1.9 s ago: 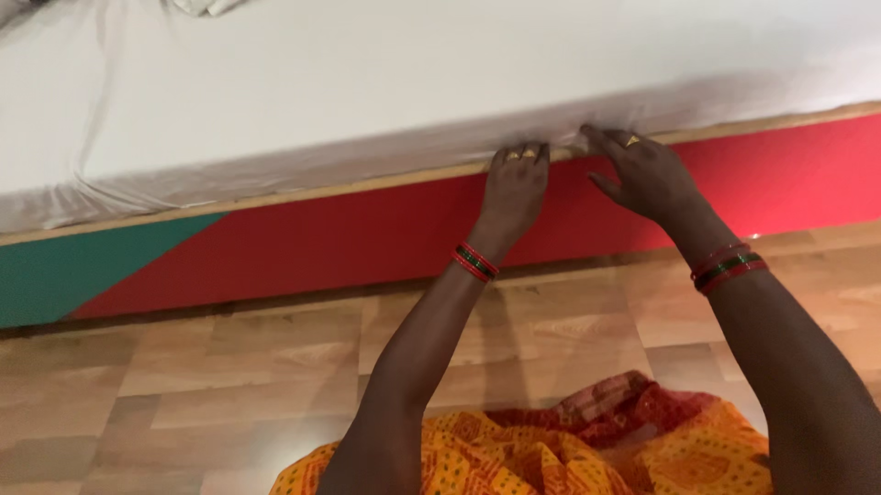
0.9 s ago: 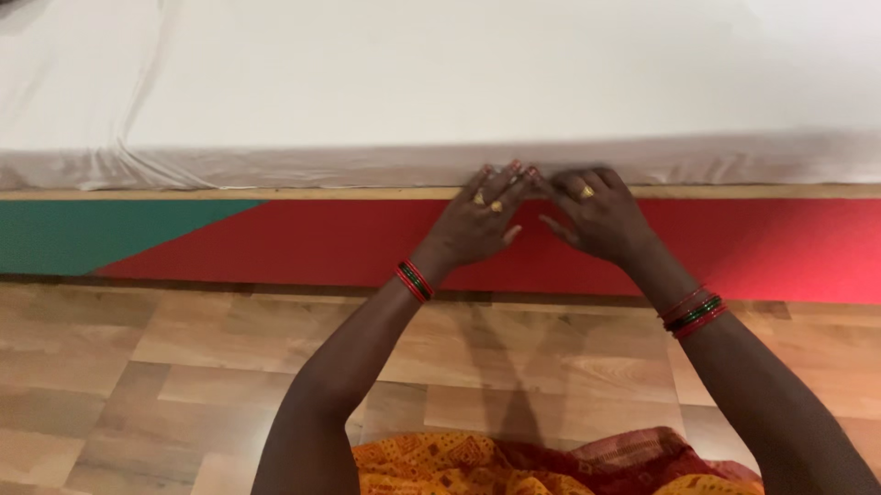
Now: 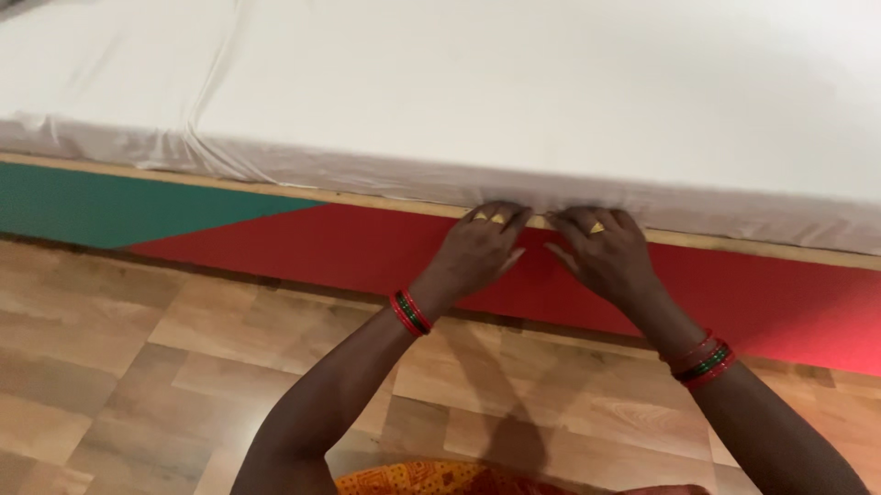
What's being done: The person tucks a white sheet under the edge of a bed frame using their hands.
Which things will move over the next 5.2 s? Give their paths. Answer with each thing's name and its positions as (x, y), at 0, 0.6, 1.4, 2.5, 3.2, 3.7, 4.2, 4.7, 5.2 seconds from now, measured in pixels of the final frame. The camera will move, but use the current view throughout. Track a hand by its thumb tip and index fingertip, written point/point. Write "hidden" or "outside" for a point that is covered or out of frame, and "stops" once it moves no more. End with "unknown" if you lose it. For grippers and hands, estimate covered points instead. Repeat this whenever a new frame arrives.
white bed sheet: (489, 100) (469, 113) (471, 117) (450, 118) (450, 127) (461, 117) (460, 124) (447, 121) (459, 118)
left hand: (521, 252)/(525, 212) (514, 260)/(521, 229) (482, 263)/(488, 219) (453, 235)/(459, 206) (423, 231)/(425, 206) (470, 246)/(475, 211) (456, 229)/(467, 214) (487, 251)/(499, 207) (504, 245)/(511, 213)
right hand: (549, 247)/(553, 215) (540, 250)/(548, 225) (515, 262)/(517, 221) (488, 254)/(480, 209) (501, 253)/(501, 213) (515, 262)/(513, 222) (513, 269)/(506, 218) (535, 262)/(530, 222) (548, 256)/(541, 228)

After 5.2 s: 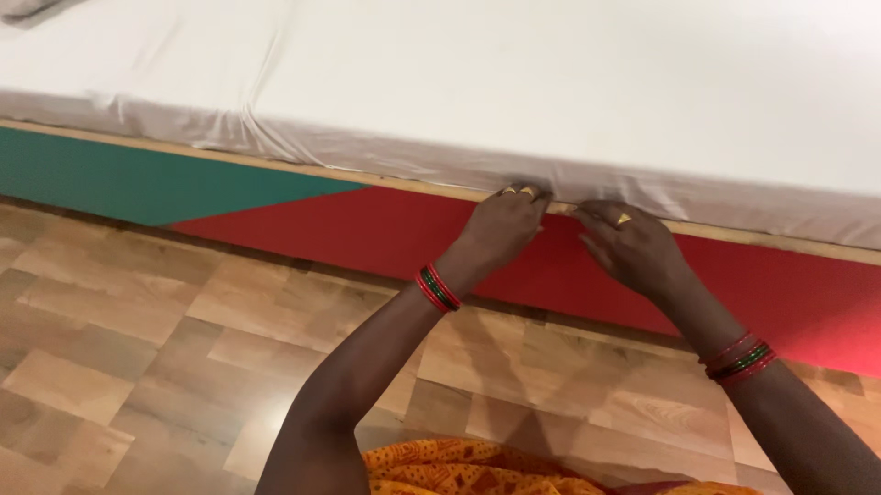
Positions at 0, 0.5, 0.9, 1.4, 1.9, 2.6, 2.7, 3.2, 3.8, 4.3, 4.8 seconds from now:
white bed sheet: (496, 99) (518, 97) (523, 105) (520, 96) (513, 91) (503, 100) (499, 104) (505, 96) (488, 92) (506, 97) (537, 85)
left hand: (538, 227)/(546, 195) (584, 237)/(603, 203) (595, 236)/(612, 207) (618, 232)/(636, 203) (620, 224)/(629, 212) (627, 222)/(645, 203) (628, 224)/(646, 205) (570, 230)/(584, 192) (558, 242)/(572, 195) (558, 240)/(553, 193) (549, 204)/(556, 169)
right hand: (584, 237)/(577, 208) (634, 247)/(626, 213) (640, 250)/(630, 222) (653, 253)/(654, 209) (646, 245)/(650, 210) (660, 240)/(673, 200) (660, 241)/(671, 204) (604, 235)/(615, 193) (584, 225)/(592, 193) (570, 231)/(592, 192) (599, 211)/(602, 179)

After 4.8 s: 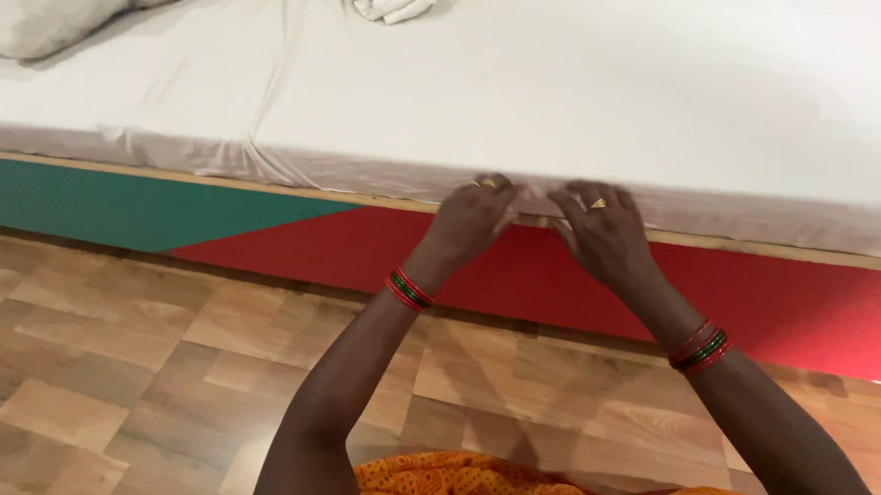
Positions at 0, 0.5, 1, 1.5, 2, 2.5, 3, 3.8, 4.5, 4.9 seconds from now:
white bed sheet: (496, 107) (499, 116) (488, 109) (494, 105) (514, 110) (517, 113) (522, 116) (546, 117) (608, 105) (613, 89)
left hand: (511, 215)/(517, 183) (520, 183)/(515, 176) (536, 198)/(534, 172) (533, 177)/(529, 180) (570, 182)/(564, 181) (592, 195)/(589, 177) (600, 184)/(592, 184) (634, 195)/(626, 188) (667, 202)/(662, 198) (685, 211)/(677, 206)
right hand: (557, 222)/(558, 192) (572, 193)/(577, 178) (573, 184)/(577, 184) (608, 188)/(616, 177) (616, 192)/(620, 190) (633, 190)/(646, 188) (642, 193)/(649, 188) (677, 196)/(685, 190) (692, 205)/(700, 201) (683, 214)/(695, 209)

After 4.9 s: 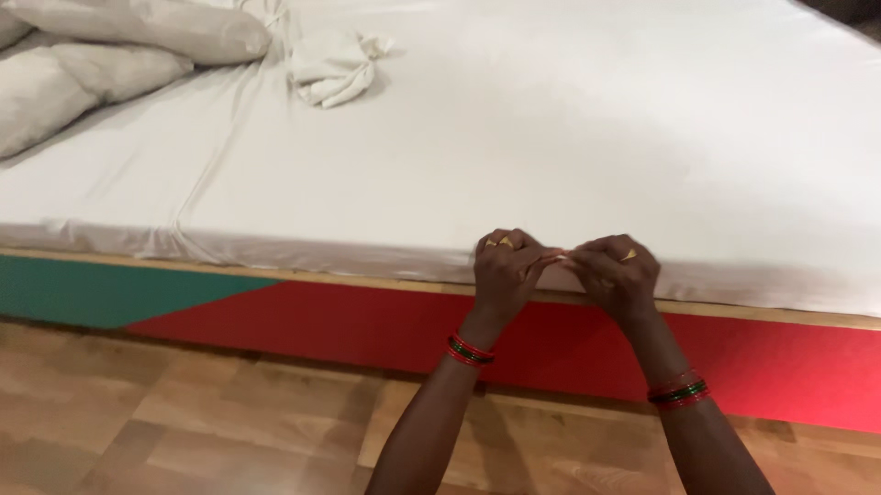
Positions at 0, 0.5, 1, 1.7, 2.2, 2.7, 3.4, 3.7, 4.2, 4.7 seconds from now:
white bed sheet: (489, 151) (473, 148) (504, 144) (497, 151) (464, 145) (456, 145) (428, 143) (418, 154) (409, 160) (403, 161)
left hand: (559, 257)/(555, 251) (569, 258)/(558, 247) (584, 248)/(572, 244) (584, 260)/(575, 246) (491, 247)/(489, 244) (494, 261)/(496, 243) (442, 297)/(451, 275) (447, 295)/(456, 274) (447, 295)/(435, 261) (414, 294)/(414, 266)
right hand: (561, 259)/(570, 254) (574, 252)/(582, 250) (634, 237)/(646, 238) (611, 251)/(620, 249) (584, 260)/(592, 235) (549, 254)/(558, 253) (491, 309)/(480, 277) (485, 303)/(479, 278) (474, 305)/(480, 265) (452, 315)/(444, 270)

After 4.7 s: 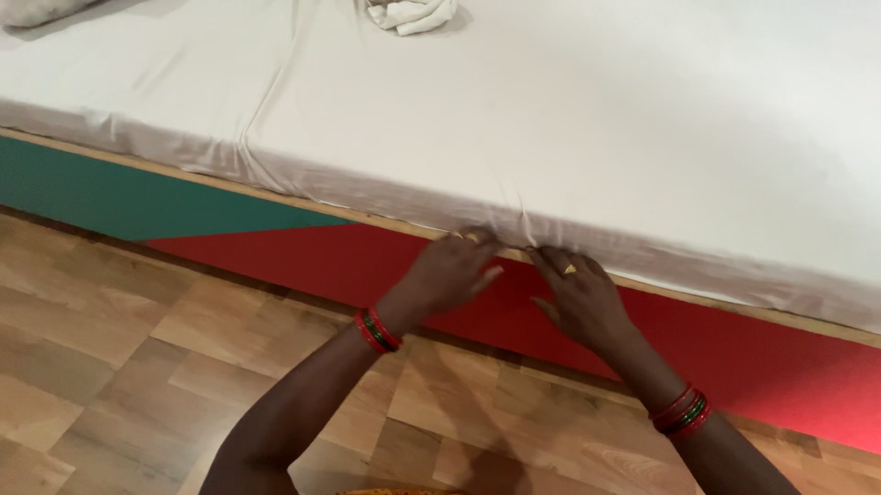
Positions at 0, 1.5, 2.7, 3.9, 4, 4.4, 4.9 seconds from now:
white bed sheet: (509, 124) (454, 135) (386, 143) (424, 122) (444, 119) (488, 124) (488, 126)
left hand: (499, 272)/(499, 242) (400, 239)/(403, 219) (389, 244)/(394, 218) (410, 247)/(402, 220) (427, 239)/(422, 228) (557, 241)/(570, 225) (465, 209)/(455, 201)
right hand: (533, 301)/(533, 251) (424, 232)/(454, 241) (422, 257)/(439, 233) (463, 256)/(490, 237) (472, 263)/(495, 243) (511, 271)/(515, 261) (514, 255)/(524, 267)

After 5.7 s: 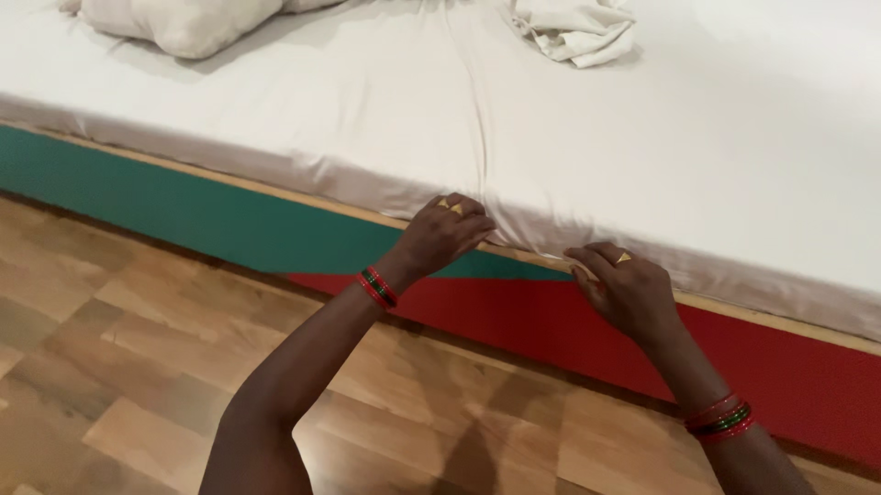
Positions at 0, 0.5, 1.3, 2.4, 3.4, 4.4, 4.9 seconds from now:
white bed sheet: (551, 140) (523, 143) (501, 140) (492, 139) (505, 136) (542, 142) (531, 143)
left hand: (484, 234)/(487, 224) (475, 221)/(469, 210) (447, 206)/(434, 206) (439, 208)/(432, 201) (508, 273)/(500, 255) (512, 289)/(517, 251) (498, 272)/(498, 244)
right hand: (573, 267)/(569, 252) (554, 253)/(564, 245) (558, 253)/(571, 247) (574, 257)/(588, 250) (582, 285)/(584, 264) (534, 284)/(551, 266) (551, 287)/(563, 255)

